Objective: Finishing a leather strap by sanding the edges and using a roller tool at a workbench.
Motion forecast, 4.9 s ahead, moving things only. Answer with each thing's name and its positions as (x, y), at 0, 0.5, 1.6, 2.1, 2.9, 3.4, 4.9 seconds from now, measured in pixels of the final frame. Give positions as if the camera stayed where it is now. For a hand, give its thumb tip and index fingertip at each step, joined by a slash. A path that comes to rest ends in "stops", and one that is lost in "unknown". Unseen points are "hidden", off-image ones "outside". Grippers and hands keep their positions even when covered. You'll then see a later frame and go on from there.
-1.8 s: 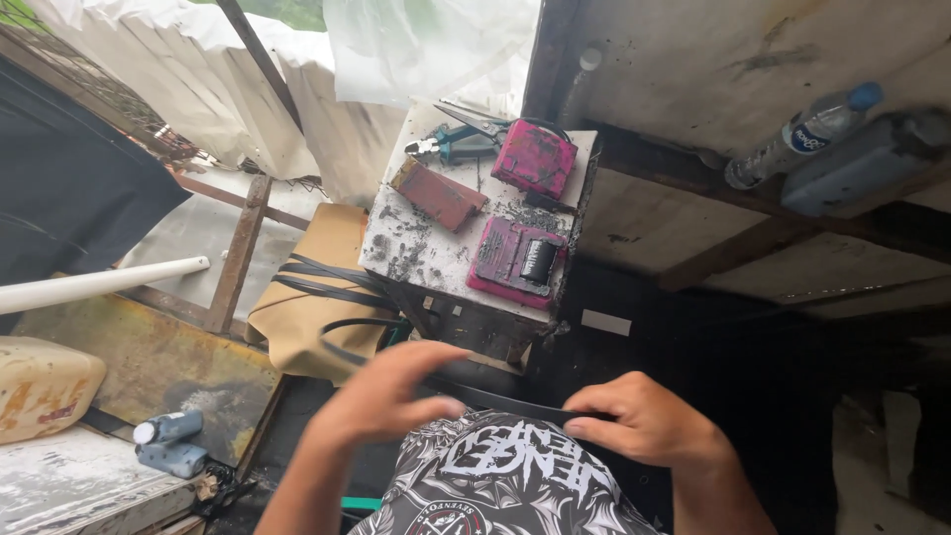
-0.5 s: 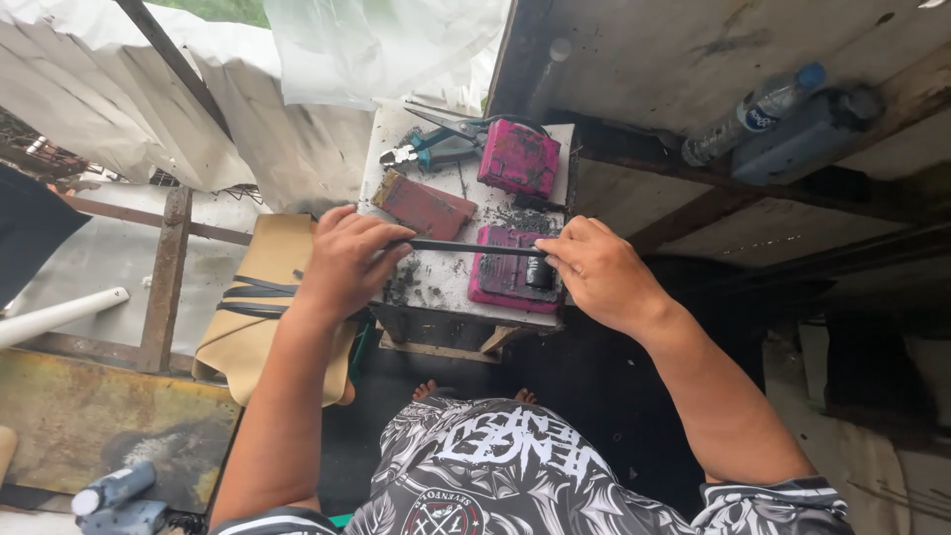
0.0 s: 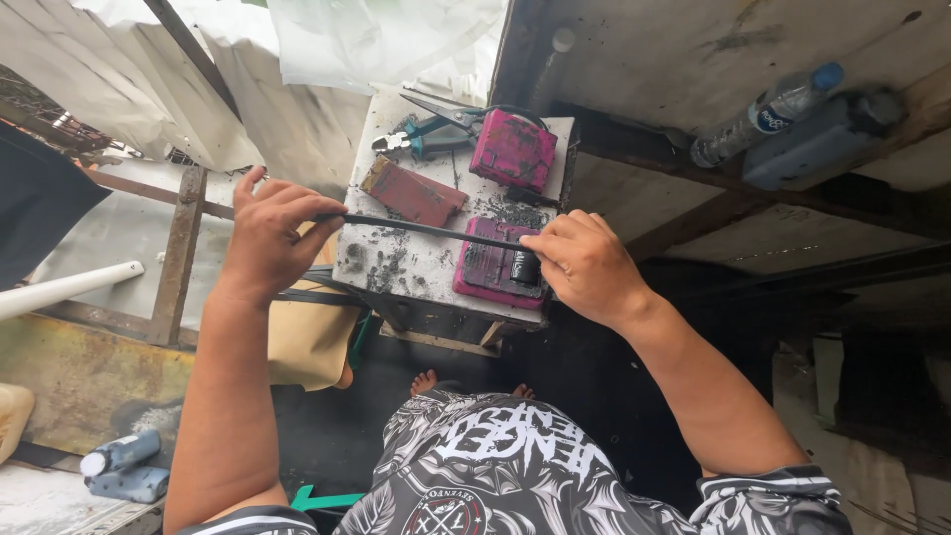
long black leather strap: (483, 241) (473, 231) (543, 254) (615, 269) (654, 279) (549, 255) (573, 267)
left hand: (341, 221)/(342, 211) (317, 212)/(318, 201) (392, 220)/(395, 219) (479, 236)/(485, 236) (576, 265)/(570, 260) (483, 253)/(491, 236) (430, 228)/(432, 232)
right hand: (540, 249)/(530, 249) (538, 241)/(528, 242) (612, 265)/(602, 266) (691, 287)/(684, 287) (730, 283)/(719, 271) (601, 258)/(587, 260) (686, 292)/(666, 290)

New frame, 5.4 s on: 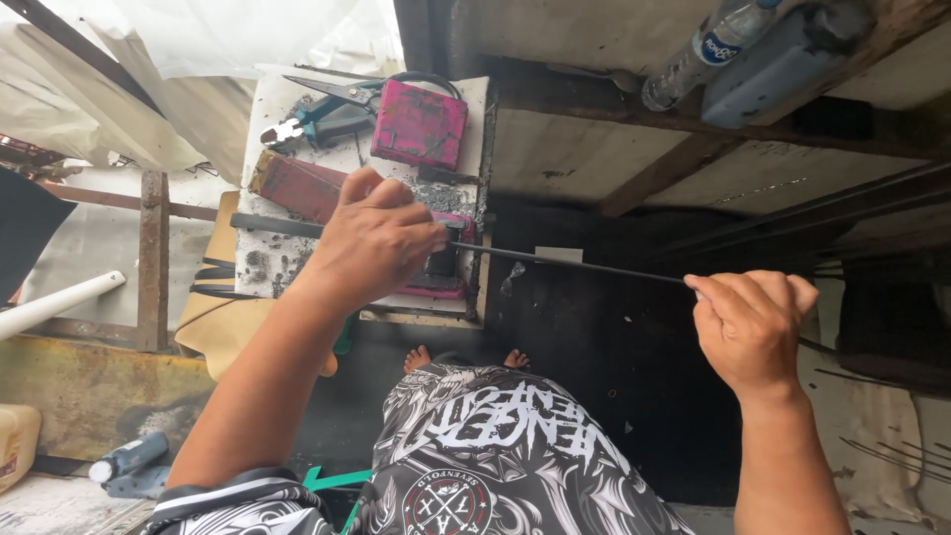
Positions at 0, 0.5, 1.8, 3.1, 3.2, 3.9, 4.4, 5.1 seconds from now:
long black leather strap: (572, 265) (468, 232) (547, 257) (553, 277) (531, 274) (321, 233) (347, 234) (480, 253)
left hand: (438, 230)/(427, 247) (271, 186)/(273, 213) (389, 226)/(388, 237) (526, 262)/(528, 257) (493, 263)/(505, 252) (156, 227)/(147, 220) (200, 208)/(188, 221) (325, 214)/(320, 235)
right hand: (716, 283)/(688, 286) (585, 248)/(558, 248) (672, 276)/(646, 277) (607, 272)/(580, 277) (576, 270)/(554, 270) (507, 239)/(475, 240) (521, 239)/(494, 240) (665, 274)/(631, 273)

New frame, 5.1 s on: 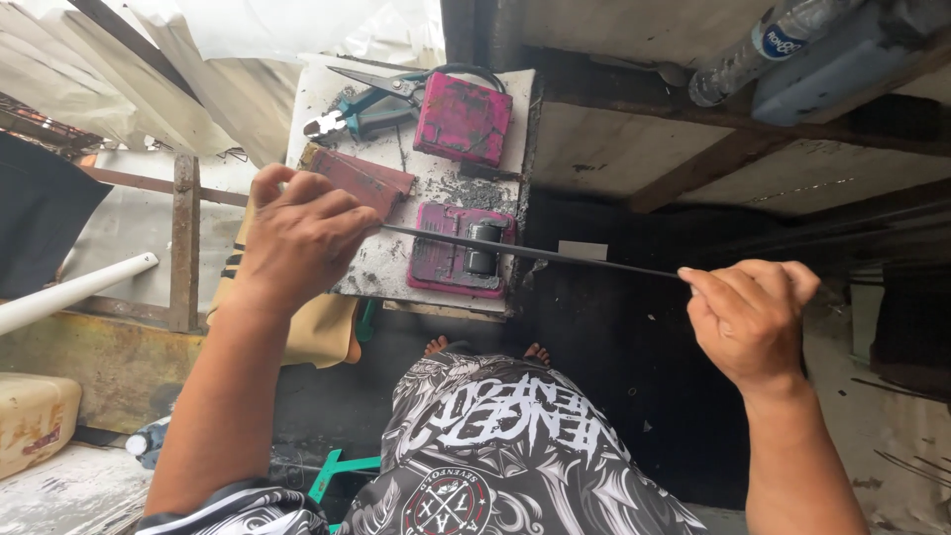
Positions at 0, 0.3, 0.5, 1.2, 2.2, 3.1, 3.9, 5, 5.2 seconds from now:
long black leather strap: (528, 253) (579, 260) (603, 265) (396, 222) (436, 238) (621, 272) (628, 274) (594, 270) (479, 232)
left hand: (373, 209)/(367, 231) (428, 220)/(422, 235) (464, 232)/(453, 242) (216, 173)/(215, 205) (278, 203)/(272, 229) (476, 226)/(466, 243) (544, 241)/(541, 238) (551, 254)/(560, 245) (376, 213)/(390, 196)
right hand: (719, 279)/(684, 277) (771, 290)/(737, 290) (795, 294)/(769, 296) (592, 248)/(563, 247) (617, 258)/(592, 257) (798, 305)/(768, 303) (756, 312)/(737, 308) (657, 273)/(622, 270) (633, 259)/(602, 256)

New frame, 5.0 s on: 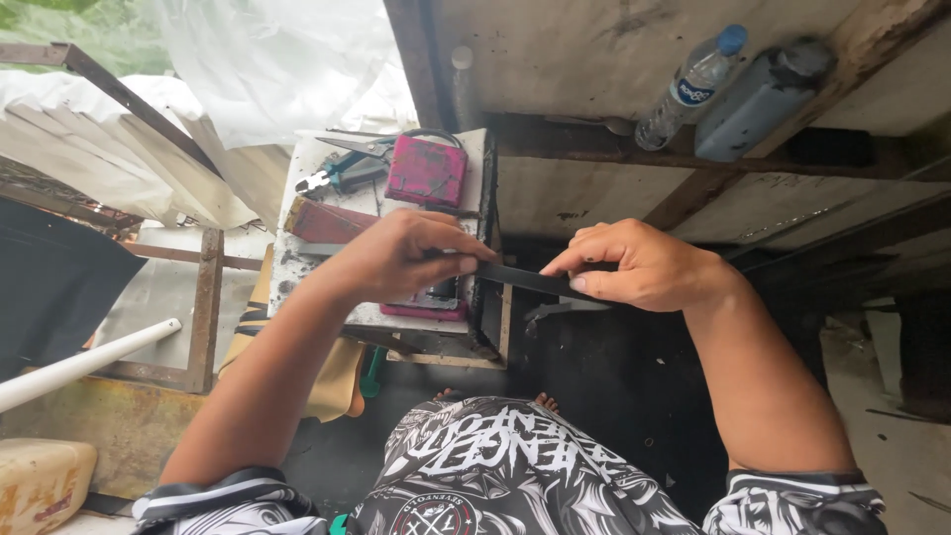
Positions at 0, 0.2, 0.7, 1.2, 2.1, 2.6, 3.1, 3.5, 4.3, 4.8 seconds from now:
long black leather strap: (520, 278) (427, 254) (363, 255) (354, 260) (497, 279) (595, 297) (546, 271) (426, 258) (307, 264) (396, 271)
left hand: (477, 264)/(487, 257) (338, 242)/(352, 228) (235, 244)/(231, 242) (226, 237)/(224, 258) (366, 255)/(356, 272) (449, 268)/(443, 279) (395, 235)/(390, 252) (273, 226)/(270, 257) (179, 250)/(174, 265) (255, 247)/(260, 274)
right hand: (577, 279)/(548, 279) (562, 271)/(537, 271) (542, 271)/(510, 270) (527, 266)/(492, 267) (676, 294)/(639, 297) (767, 322)/(735, 321) (729, 310)/(701, 305) (606, 276)/(571, 276) (455, 264)/(444, 264) (561, 274)/(532, 275)

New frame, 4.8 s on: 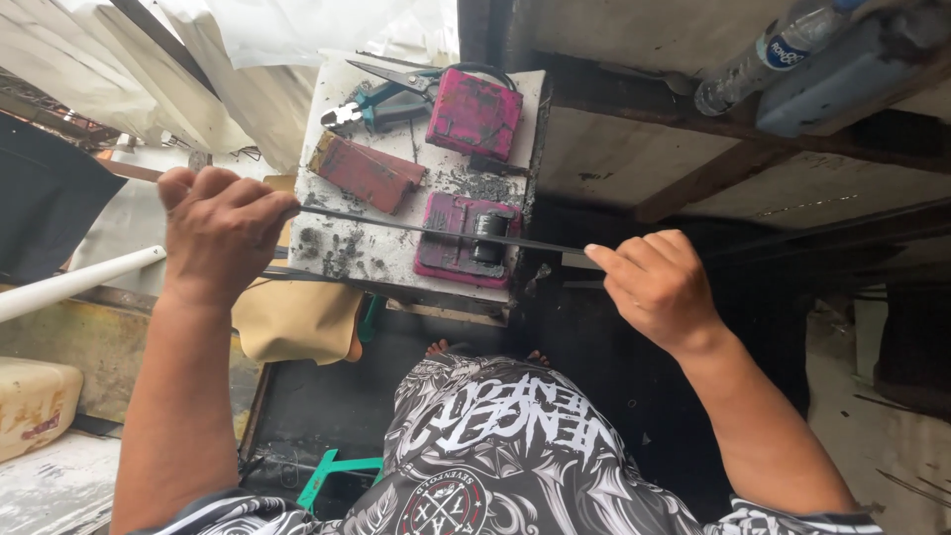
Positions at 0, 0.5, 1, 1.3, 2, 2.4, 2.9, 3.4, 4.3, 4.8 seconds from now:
long black leather strap: (438, 232) (543, 248) (650, 275) (721, 288) (923, 293) (920, 298) (897, 311) (898, 302) (740, 342) (611, 347)
left hand: (276, 188)/(281, 220) (386, 213)/(385, 220) (498, 231)/(487, 245) (563, 249)/(559, 256) (673, 299)/(672, 303) (652, 311)/(654, 314) (614, 335)/(616, 341) (582, 348)/(581, 355) (491, 364)/(493, 365) (381, 439)/(383, 430)
right hand: (621, 251)/(591, 250) (717, 282)/(694, 279) (830, 319)/(790, 311) (878, 339)/(868, 320) outside (932, 375)/(931, 363) (911, 377)/(911, 367) (890, 386)/(896, 368) (795, 422)/(790, 404) (719, 440)/(717, 413)

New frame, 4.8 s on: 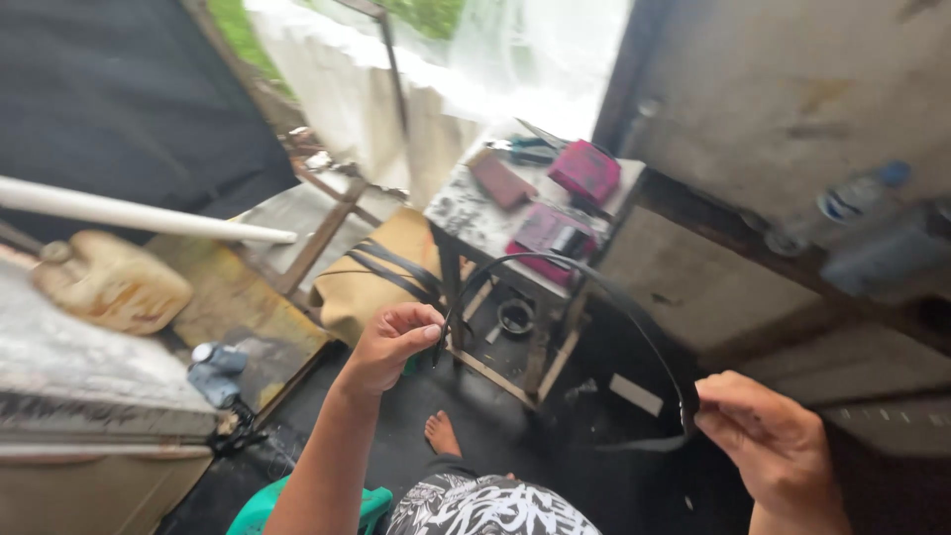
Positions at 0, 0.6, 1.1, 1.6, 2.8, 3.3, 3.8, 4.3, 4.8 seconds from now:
long black leather strap: (632, 312) (417, 246) (47, 106) outside outside outside outside outside outside
left hand: (438, 330)/(441, 326) (238, 312)/(245, 306) outside outside outside outside outside outside outside
right hand: (701, 425)/(704, 394) (498, 347)/(488, 327) (187, 231)/(163, 210) (9, 143)/outside outside outside outside outside outside

